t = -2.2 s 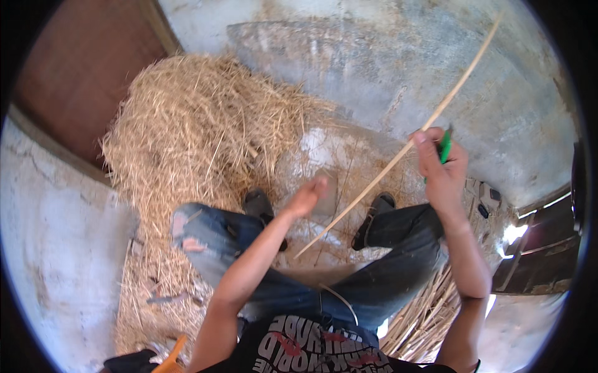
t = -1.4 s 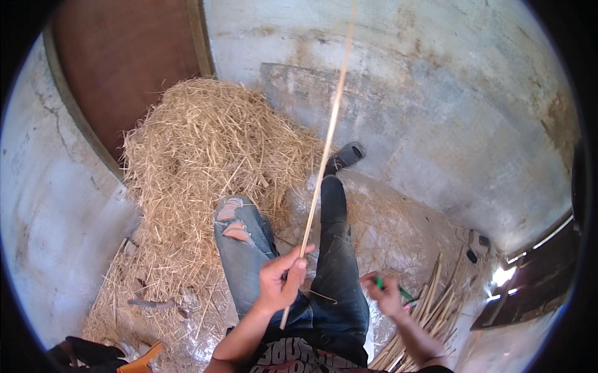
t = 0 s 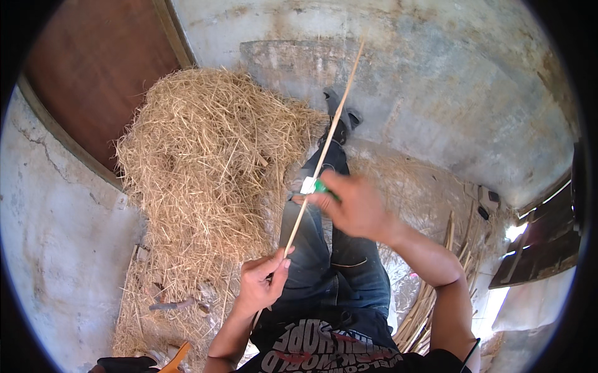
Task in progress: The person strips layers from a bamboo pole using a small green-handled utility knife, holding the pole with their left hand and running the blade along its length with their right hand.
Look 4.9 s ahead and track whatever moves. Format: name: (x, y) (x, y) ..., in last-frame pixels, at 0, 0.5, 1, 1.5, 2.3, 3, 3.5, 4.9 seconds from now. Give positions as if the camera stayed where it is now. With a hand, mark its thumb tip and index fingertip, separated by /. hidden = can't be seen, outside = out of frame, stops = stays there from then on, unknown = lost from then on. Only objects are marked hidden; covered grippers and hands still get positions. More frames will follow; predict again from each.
long thin bamboo strip: (308, 196) (320, 191) (311, 192) (321, 203) (321, 220) (325, 181) (334, 176) (332, 182)
green-handled utility knife: (323, 188) (359, 142) (361, 176) (366, 160) (362, 179) (346, 185) (332, 187) (337, 193)
left hand: (285, 261)/(289, 245) (287, 265)/(292, 249) (279, 267)/(289, 258) (284, 273)/(291, 259) (290, 271)/(297, 260) (315, 207)/(313, 199) (317, 208)/(317, 206) (314, 211)/(315, 206)
right hand: (316, 191)/(329, 184) (348, 147)/(361, 149) (349, 189)/(356, 187) (349, 160)/(348, 150) (347, 166)/(345, 171) (340, 185)/(345, 189) (326, 187)/(331, 190) (334, 192)/(338, 202)

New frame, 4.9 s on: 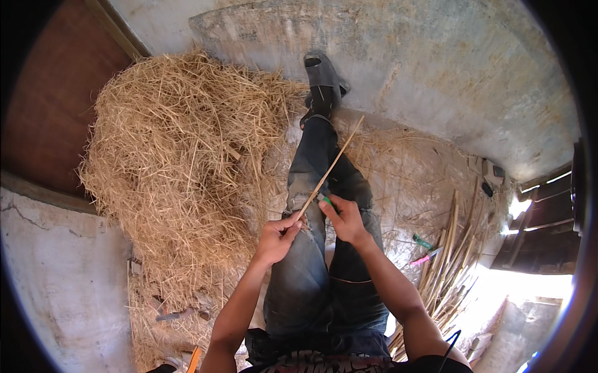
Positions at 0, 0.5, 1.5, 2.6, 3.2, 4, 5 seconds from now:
green-handled utility knife: (327, 201) (324, 190) (325, 197) (328, 192) (325, 188) (321, 193) (317, 198)
left hand: (300, 225)/(301, 217) (302, 224)/(304, 217) (301, 223)/(303, 215) (279, 251)/(279, 242) (290, 245)/(289, 240) stops
right hand: (322, 203)/(329, 211) (316, 192)/(326, 199) (321, 201)/(329, 206) (324, 195)/(329, 201) (321, 193)/(328, 193) (324, 191)/(335, 189) (317, 202)/(324, 200)

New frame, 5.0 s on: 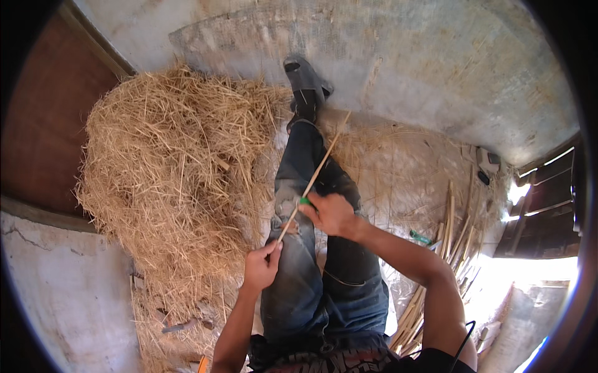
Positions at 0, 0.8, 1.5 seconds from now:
green-handled utility knife: (306, 202) (322, 182) (322, 179)
right hand: (305, 206)/(313, 204) (309, 196)/(320, 196) (313, 188)/(326, 189)

